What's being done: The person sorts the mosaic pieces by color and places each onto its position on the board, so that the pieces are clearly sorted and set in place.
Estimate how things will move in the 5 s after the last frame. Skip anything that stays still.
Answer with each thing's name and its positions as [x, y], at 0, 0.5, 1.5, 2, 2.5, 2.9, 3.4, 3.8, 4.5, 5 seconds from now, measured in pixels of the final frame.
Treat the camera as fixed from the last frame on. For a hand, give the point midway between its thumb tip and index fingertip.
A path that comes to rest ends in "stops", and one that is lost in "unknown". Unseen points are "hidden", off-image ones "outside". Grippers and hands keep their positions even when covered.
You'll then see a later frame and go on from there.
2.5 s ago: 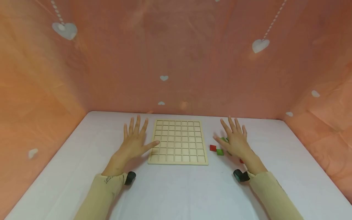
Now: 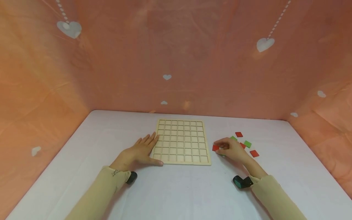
red square mosaic tile: [216, 148] [215, 147] [210, 142] [205, 140] [199, 138] [195, 136] [189, 135] [184, 133] [175, 131] [170, 131]
right hand: [213, 148] [213, 148] [208, 141] [203, 140] [197, 138] [191, 137] [186, 135] [181, 134] [172, 131] [166, 130]

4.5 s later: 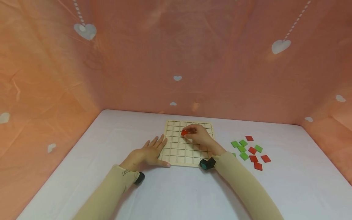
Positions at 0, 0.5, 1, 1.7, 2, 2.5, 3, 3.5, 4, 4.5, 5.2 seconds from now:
red square mosaic tile: [184, 133] [179, 132] [174, 131] [171, 130] stops
right hand: [181, 133] [175, 131] [171, 131] [168, 131] [166, 131] [166, 132] [168, 132] [174, 131] [180, 133] [186, 135] [197, 136]

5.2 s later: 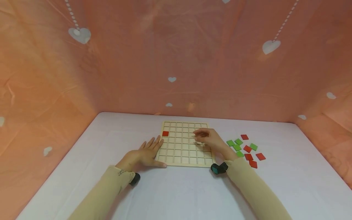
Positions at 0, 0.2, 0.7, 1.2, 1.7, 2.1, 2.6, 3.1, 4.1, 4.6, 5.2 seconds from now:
red square mosaic tile: [244, 137] [244, 137] [244, 137] [244, 137] [244, 137] hidden hidden hidden [243, 137] [237, 134] [224, 129]
right hand: [192, 136] [195, 137] [203, 136] [212, 135] [218, 135] [226, 133] [234, 131] [237, 133] [241, 139] [234, 134] [222, 129]

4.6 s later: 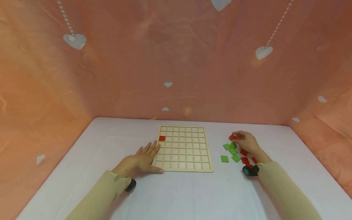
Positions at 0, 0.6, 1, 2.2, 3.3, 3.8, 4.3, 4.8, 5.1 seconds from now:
red square mosaic tile: [233, 137] [220, 132] [212, 131] [194, 133] [178, 135] [172, 135] [170, 136] stops
right hand: [230, 137] [218, 132] [211, 132] [192, 134] [175, 136] [169, 136] [167, 137] stops

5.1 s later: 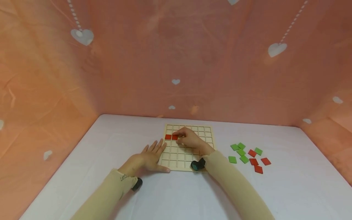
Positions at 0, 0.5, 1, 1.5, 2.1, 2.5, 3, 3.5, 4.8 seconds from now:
right hand: [172, 138] [176, 136] [183, 135] [190, 137] [199, 138] [206, 138] [212, 139] [221, 140] [244, 146]

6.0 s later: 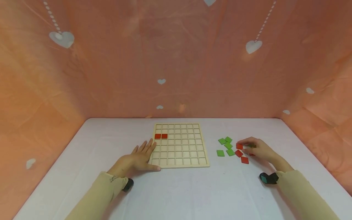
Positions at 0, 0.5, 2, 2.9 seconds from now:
red square mosaic tile: [239, 146] [236, 143] [218, 138] [202, 137]
right hand: [238, 147] [234, 144] [216, 139] [201, 138]

